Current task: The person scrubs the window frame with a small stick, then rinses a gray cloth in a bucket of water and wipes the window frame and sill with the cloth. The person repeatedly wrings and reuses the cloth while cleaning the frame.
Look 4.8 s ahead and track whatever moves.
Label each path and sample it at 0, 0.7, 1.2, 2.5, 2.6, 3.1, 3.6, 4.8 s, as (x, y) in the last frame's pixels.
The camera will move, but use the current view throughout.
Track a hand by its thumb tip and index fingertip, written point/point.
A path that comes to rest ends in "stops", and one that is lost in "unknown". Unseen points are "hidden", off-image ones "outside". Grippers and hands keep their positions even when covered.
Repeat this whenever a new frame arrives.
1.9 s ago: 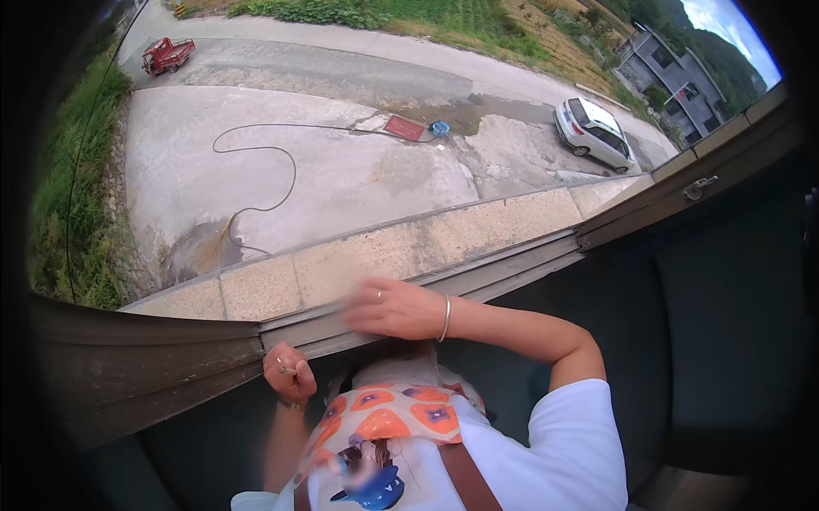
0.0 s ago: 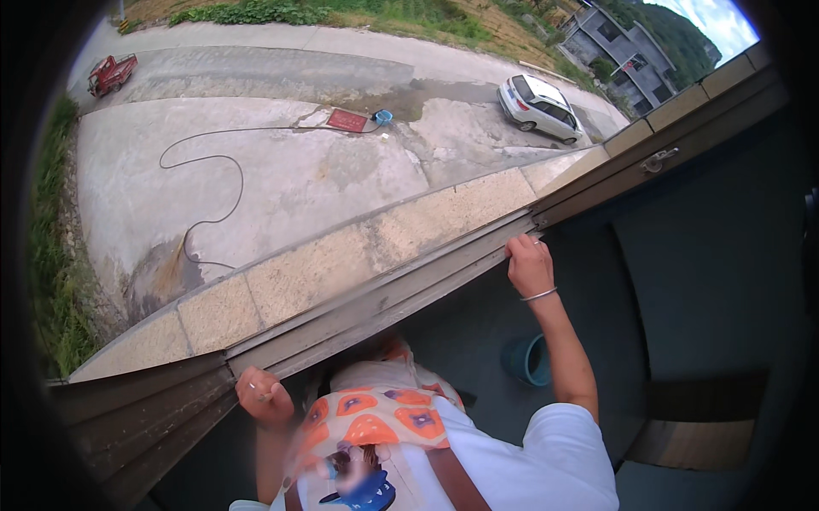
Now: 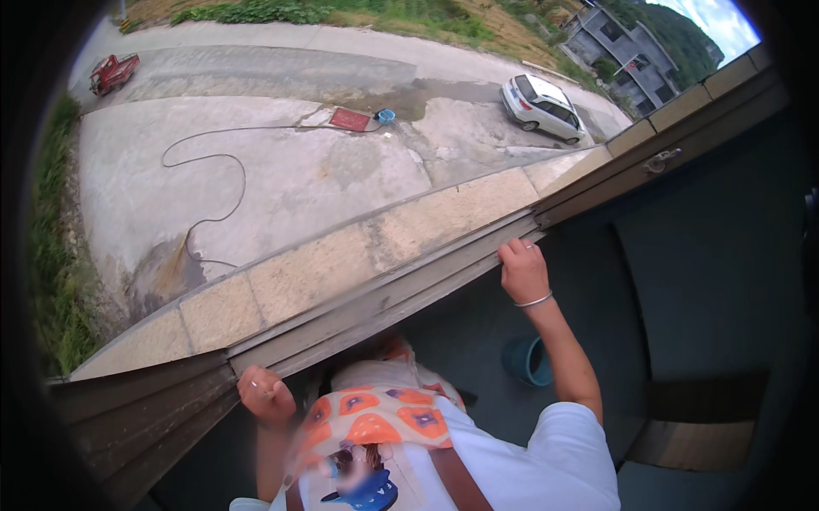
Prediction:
thin wooden stick: (270, 392) (277, 389) (284, 377) (283, 349) (284, 347) (290, 350) (296, 353) hidden
left hand: (277, 377)/(275, 389) (282, 373)/(280, 385) (283, 369)/(281, 380) (283, 347)/(280, 364) (284, 344)/(282, 361) (288, 347)/(283, 367) (294, 351)/(285, 370) unknown
right hand: (506, 257)/(505, 258) (414, 290)/(411, 288) (388, 308)/(355, 310) (405, 154)/(402, 156) (426, 146)/(422, 146) (391, 221)/(364, 222) (405, 204)/(382, 186) (406, 291)/(373, 296)

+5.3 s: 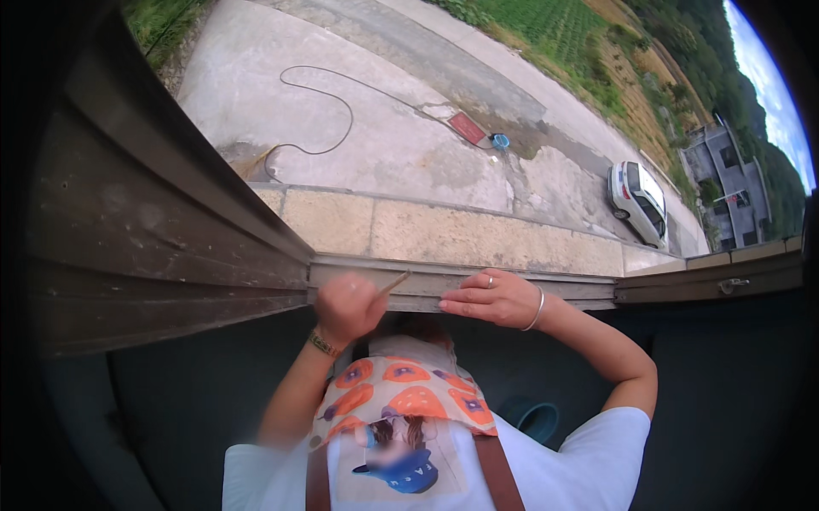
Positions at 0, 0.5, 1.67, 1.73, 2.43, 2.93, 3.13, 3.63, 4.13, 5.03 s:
right hand: (475, 309)/(445, 301) (493, 311)/(466, 302) (487, 319)/(489, 312) (488, 319)/(489, 312) (501, 180)/(489, 173) (484, 293)/(457, 289) (493, 298)/(468, 289) (492, 297)/(484, 291) (500, 186)/(484, 175) (513, 294)/(496, 283)

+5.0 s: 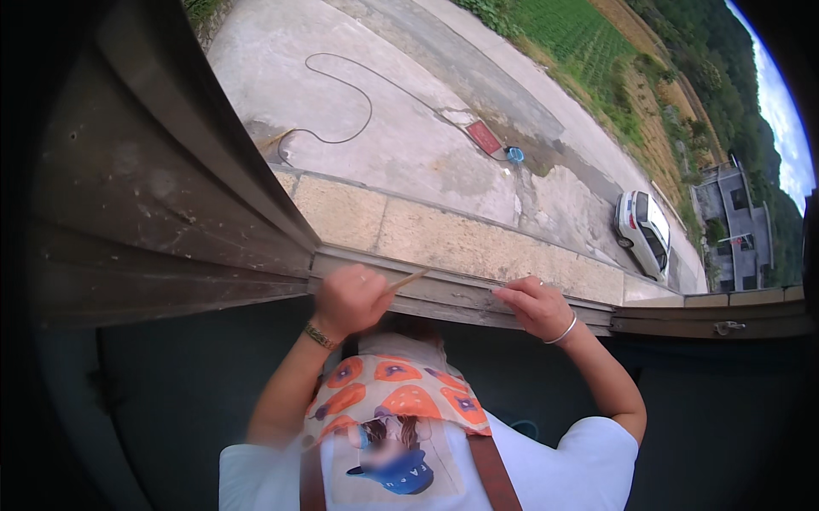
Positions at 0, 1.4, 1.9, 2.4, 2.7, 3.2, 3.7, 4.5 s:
right hand: (513, 310)/(498, 296) (498, 314)/(483, 304) (514, 216)/(507, 202) (491, 303)/(473, 294) (503, 313)/(483, 299) (492, 308)/(473, 293) (500, 314)/(477, 302) (524, 224)/(511, 209)

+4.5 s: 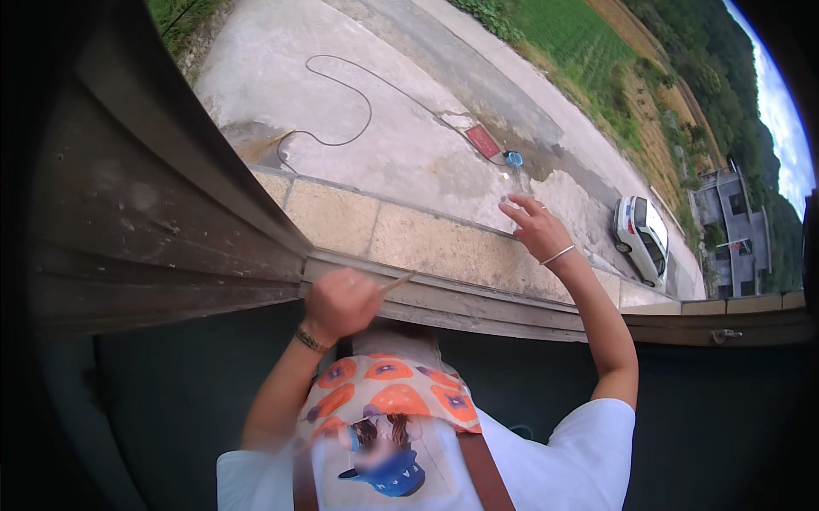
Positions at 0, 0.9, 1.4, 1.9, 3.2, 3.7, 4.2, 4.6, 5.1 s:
right hand: (518, 229)/(505, 214) (488, 330)/(467, 318) (444, 321)/(422, 318) (458, 319)/(440, 314) (480, 335)/(468, 324) (482, 300)/(477, 296) (488, 311)/(471, 305) (484, 331)/(470, 320) (494, 273)/(492, 270)

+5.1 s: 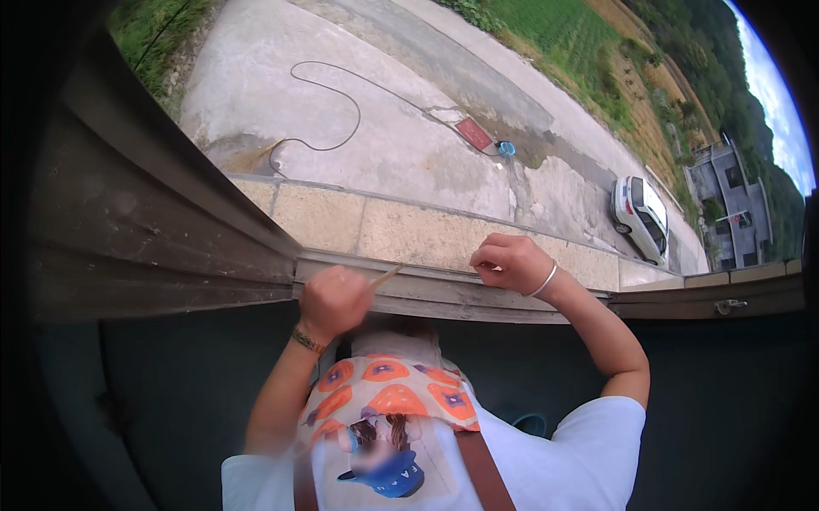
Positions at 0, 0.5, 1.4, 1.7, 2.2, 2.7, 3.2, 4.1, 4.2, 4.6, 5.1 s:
right hand: (487, 261)/(484, 258) (479, 314)/(460, 310) (494, 232)/(477, 220) (486, 299)/(466, 293) (474, 301)/(471, 297) (480, 291)/(467, 287) (468, 318)/(462, 313) (478, 302)/(463, 296) (476, 303)/(466, 296) (518, 207)/(503, 190) (450, 225)/(446, 187)

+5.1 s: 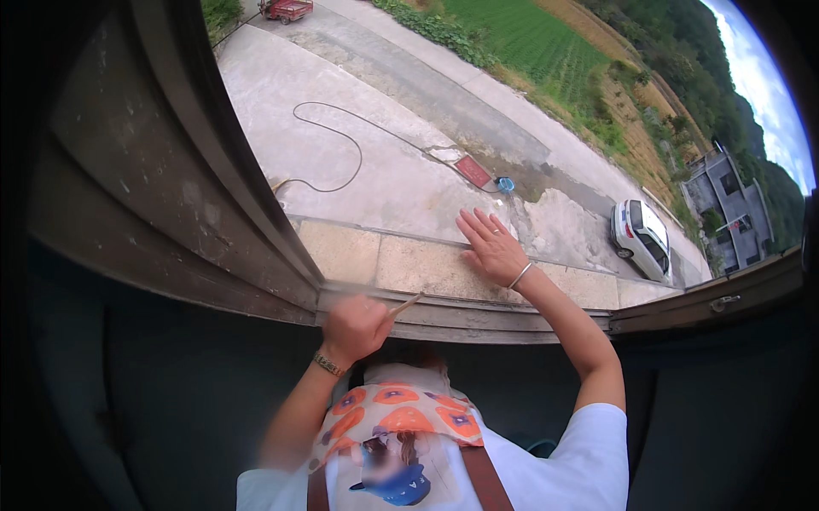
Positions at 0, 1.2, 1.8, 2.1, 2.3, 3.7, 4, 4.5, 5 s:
thin wooden stick: (398, 309) (412, 306) (492, 389) (486, 407) (495, 434) outside (537, 505) (565, 476) (565, 476)
left hand: (389, 314)/(372, 323) (379, 314)/(362, 321) (417, 370)/(404, 366) (457, 375)/(450, 378) (469, 393)/(464, 396) (568, 465)/(564, 465) (545, 458)/(543, 460) (520, 452)/(519, 451) (524, 450)/(524, 450)
right hand: (458, 258)/(452, 223) (503, 281)/(503, 266) (464, 374)/(468, 364) (422, 399)/(425, 385) (431, 429)/(431, 420) outside (500, 503)/(497, 504) (518, 465)/(523, 461) (506, 458)/(510, 453)

